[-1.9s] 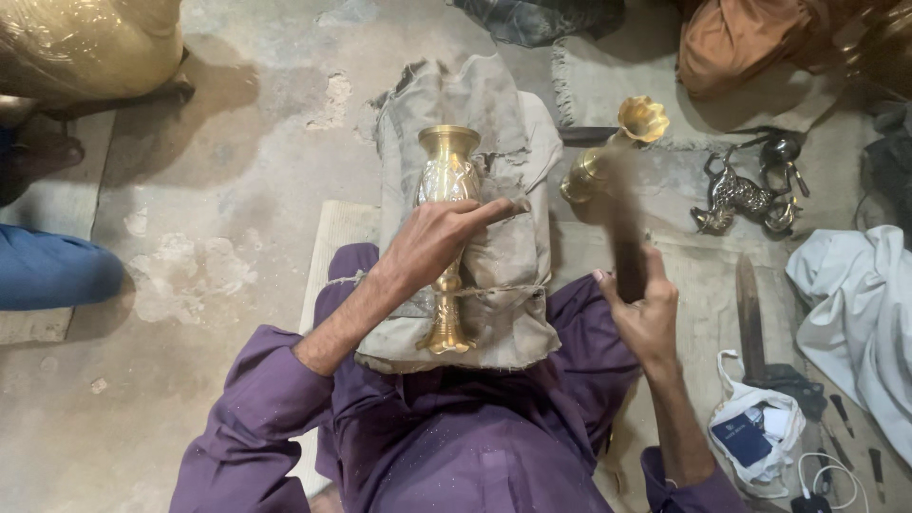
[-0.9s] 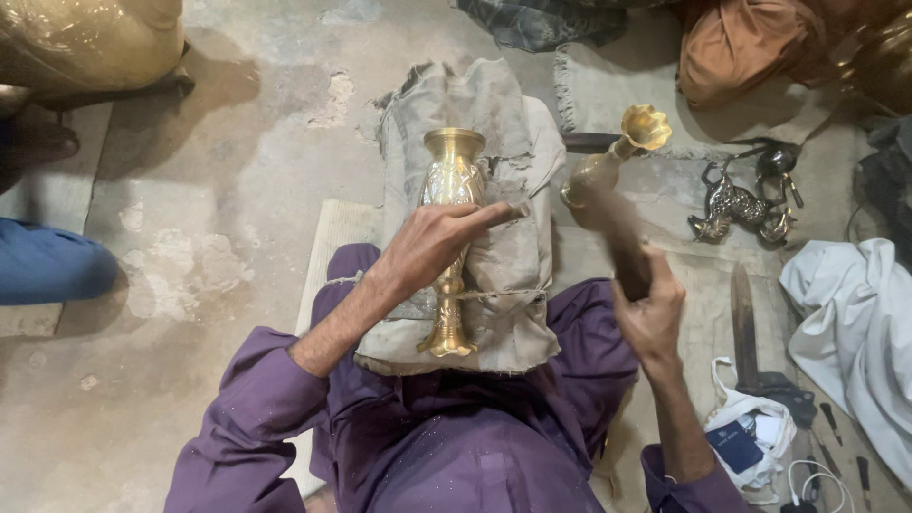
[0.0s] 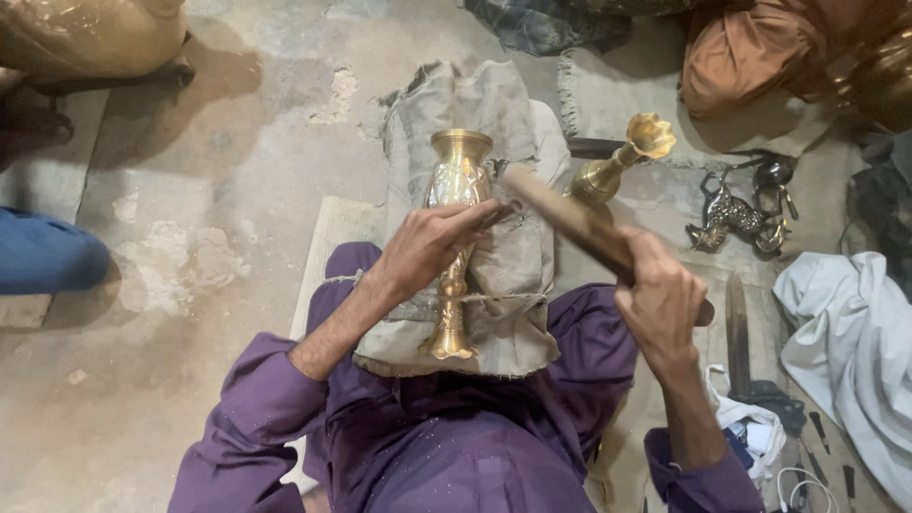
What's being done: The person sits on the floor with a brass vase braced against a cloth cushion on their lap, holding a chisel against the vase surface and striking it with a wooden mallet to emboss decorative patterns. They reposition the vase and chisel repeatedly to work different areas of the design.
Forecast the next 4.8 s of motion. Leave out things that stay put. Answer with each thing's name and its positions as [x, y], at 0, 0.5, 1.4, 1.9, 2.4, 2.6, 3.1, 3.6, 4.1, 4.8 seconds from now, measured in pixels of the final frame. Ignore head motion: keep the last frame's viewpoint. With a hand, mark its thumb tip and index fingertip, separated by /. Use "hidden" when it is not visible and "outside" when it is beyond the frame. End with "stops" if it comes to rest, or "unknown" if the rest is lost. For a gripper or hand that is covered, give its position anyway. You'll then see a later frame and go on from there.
wooden mallet stick: [601, 242] [616, 236] [649, 213] [619, 222] [594, 209] [568, 211] [565, 208] [560, 204] [553, 206] [511, 188]
small metal chisel: [496, 215] [489, 219] [487, 218] [486, 218] [483, 218] [478, 219] [473, 220] [468, 221] [461, 225] [459, 223]
left hand: [484, 238]/[506, 204] [480, 240]/[497, 206] [477, 241]/[490, 208] [480, 242]/[490, 207] [478, 245]/[486, 210] [481, 243]/[487, 212] [476, 242]/[478, 209] [476, 241]/[475, 210] [471, 238]/[466, 207] [466, 242]/[463, 212]
right hand: [627, 277]/[620, 235] [608, 262]/[614, 222] [616, 256]/[619, 217] [609, 241]/[614, 204] [604, 233]/[601, 193] [610, 233]/[597, 196] [602, 219]/[583, 189] [593, 219]/[573, 187] [594, 222]/[562, 187] [565, 202]/[540, 175]

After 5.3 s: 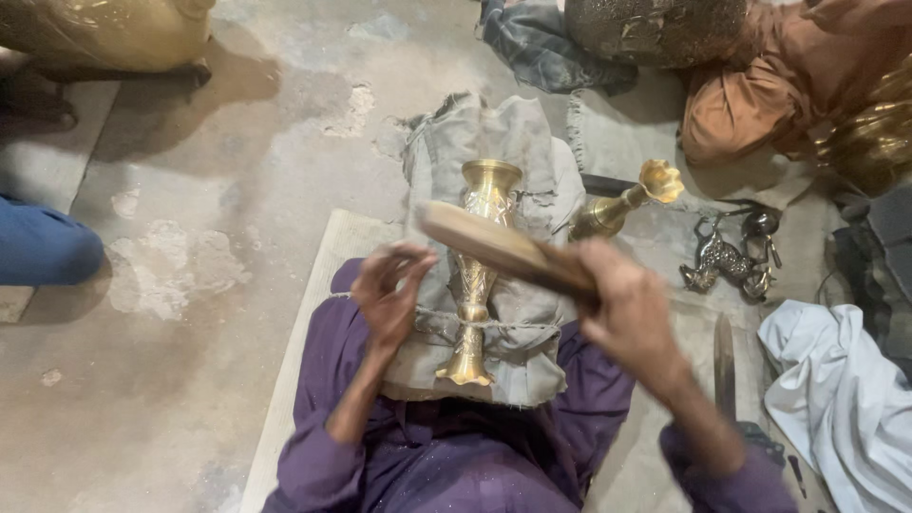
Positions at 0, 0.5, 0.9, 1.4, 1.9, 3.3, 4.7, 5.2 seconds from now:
wooden mallet stick: [534, 264] [441, 367] [471, 331] [599, 328] [595, 267] [602, 280] [593, 284] [618, 283]
small metal chisel: [405, 262] [406, 295] [396, 292] [430, 250] [516, 244] stops
left hand: [434, 256]/[416, 235] [439, 301]/[402, 274] [426, 305]/[393, 276] [455, 263]/[447, 216] [495, 260]/[523, 232] stops
right hand: [579, 291]/[559, 254] [483, 388]/[474, 353] [483, 367]/[490, 339] [536, 349]/[554, 339] [567, 335]/[590, 316] [612, 328]/[628, 278] [618, 321]/[621, 278] [622, 317]/[631, 275]

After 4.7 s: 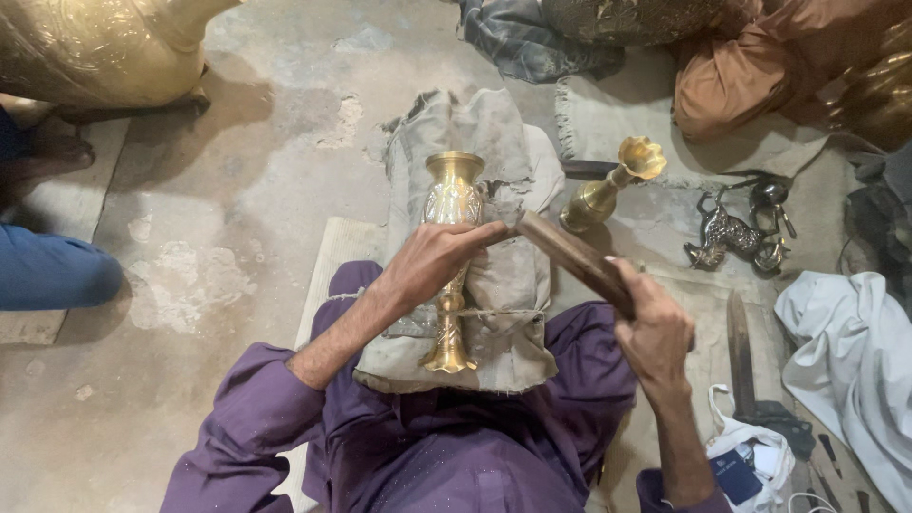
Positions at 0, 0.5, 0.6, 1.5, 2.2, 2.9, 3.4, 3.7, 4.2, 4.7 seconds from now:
wooden mallet stick: [591, 271] [613, 267] [607, 261] [635, 247] [626, 238] [595, 237] [588, 237] [584, 231] [573, 229] [570, 230]
small metal chisel: [496, 235] [500, 236] [497, 235] [494, 236] [485, 235] [481, 234] [475, 239] [479, 239] [470, 244] [464, 251]
left hand: [479, 251]/[504, 221] [479, 253]/[504, 227] [483, 253]/[503, 225] [483, 257]/[501, 227] [481, 258]/[493, 225] [481, 259]/[489, 224] [480, 260]/[486, 226] [478, 260]/[483, 234] [479, 260]/[481, 232] [478, 257]/[478, 229]
right hand: [621, 307]/[619, 263] [622, 302]/[625, 259] [629, 293]/[635, 257] [613, 279]/[627, 252] [634, 264]/[643, 226] [643, 256]/[625, 222] [612, 256]/[611, 219] [630, 244]/[608, 208] [615, 232]/[595, 204] [601, 227]/[583, 203]

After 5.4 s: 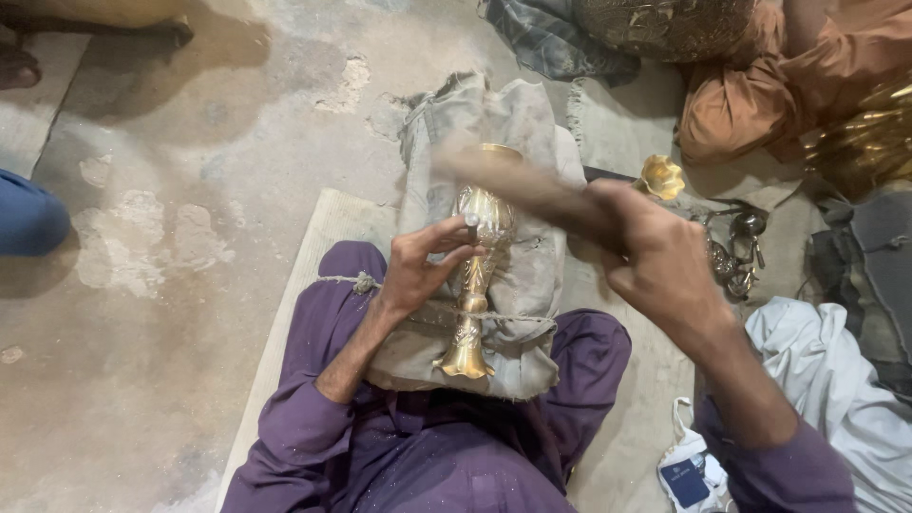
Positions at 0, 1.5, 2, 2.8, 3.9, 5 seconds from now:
wooden mallet stick: [563, 207] [488, 330] [439, 363] [589, 329] [576, 270] [571, 272]
small metal chisel: [467, 235] [367, 298] [365, 284] [362, 259] [500, 231] [497, 226]
left hand: [477, 249]/[477, 217] [390, 304]/[383, 282] [429, 355]/[435, 337] [371, 248]/[368, 239] [487, 253]/[510, 222] [486, 252]/[508, 217]
right hand: [588, 250]/[591, 187] [532, 362]/[523, 319] [489, 375]/[473, 340] [528, 347]/[545, 339] [559, 317]/[589, 284] [598, 319]/[594, 268]

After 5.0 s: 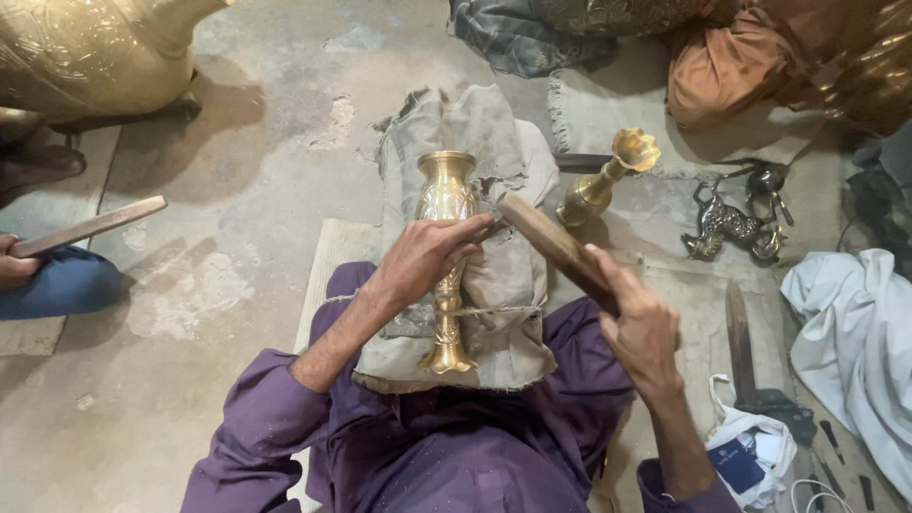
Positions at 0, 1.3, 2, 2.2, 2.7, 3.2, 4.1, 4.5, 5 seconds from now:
wooden mallet stick: [573, 261] [596, 257] [630, 217] [608, 233] [580, 220] [562, 219] [545, 200] [535, 210] [549, 207]
small metal chisel: [483, 227] [482, 231] [483, 235] [480, 234] [475, 233] [473, 234] [469, 236] [461, 236] [455, 241]
left hand: [477, 253]/[492, 216] [478, 256]/[487, 220] [477, 257]/[488, 225] [474, 258]/[483, 224] [473, 254]/[479, 221] [474, 256]/[477, 228] [470, 255]/[469, 230] [465, 254]/[462, 224] [465, 253]/[460, 221]
right hand: [609, 304]/[594, 253] [633, 285]/[622, 249] [605, 260]/[623, 235] [614, 251]/[623, 218] [610, 235]/[612, 205] [590, 230]/[597, 196] [588, 233]/[569, 176] [585, 207]/[563, 177] [579, 192]/[555, 180]

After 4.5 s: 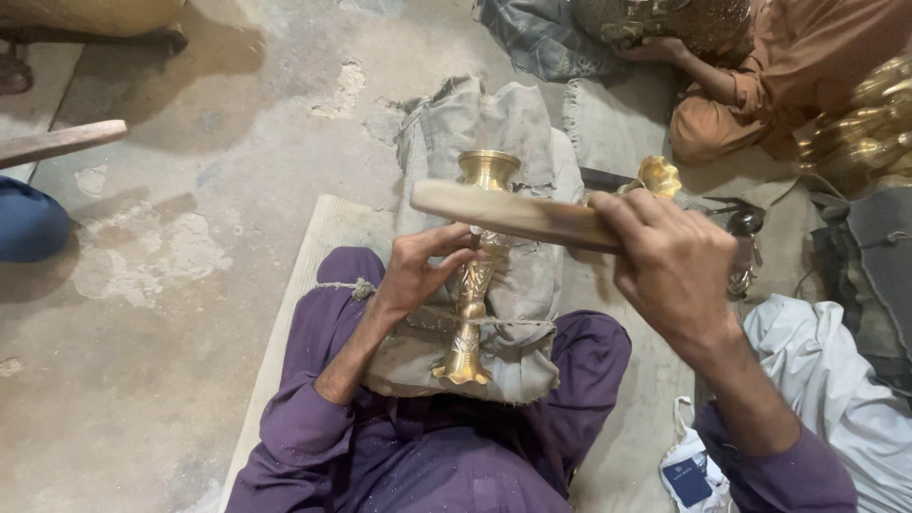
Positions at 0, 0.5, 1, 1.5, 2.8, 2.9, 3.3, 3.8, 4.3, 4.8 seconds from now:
wooden mallet stick: [563, 224] [580, 224] [588, 223] [596, 234] [461, 326] [479, 326] [596, 335] [579, 268] [555, 274] [570, 277]
small metal chisel: [472, 235] [465, 240] [461, 242] [458, 240] [416, 359] [379, 315] [409, 224] [500, 237] [509, 240] [512, 238]
left hand: [472, 254]/[475, 223] [472, 253]/[474, 220] [470, 253]/[468, 220] [469, 247]/[468, 227] [427, 365]/[430, 341] [400, 324]/[401, 303] [420, 236]/[409, 200] [494, 260]/[519, 225] stops
right hand: [613, 228]/[599, 196] [613, 213]/[591, 198] [621, 214]/[591, 196] [627, 233]/[599, 208] [480, 367]/[483, 332] [486, 370]/[497, 335] [517, 348]/[538, 341] [550, 337]/[575, 307] [546, 326]/[576, 286] [586, 322]/[604, 276]

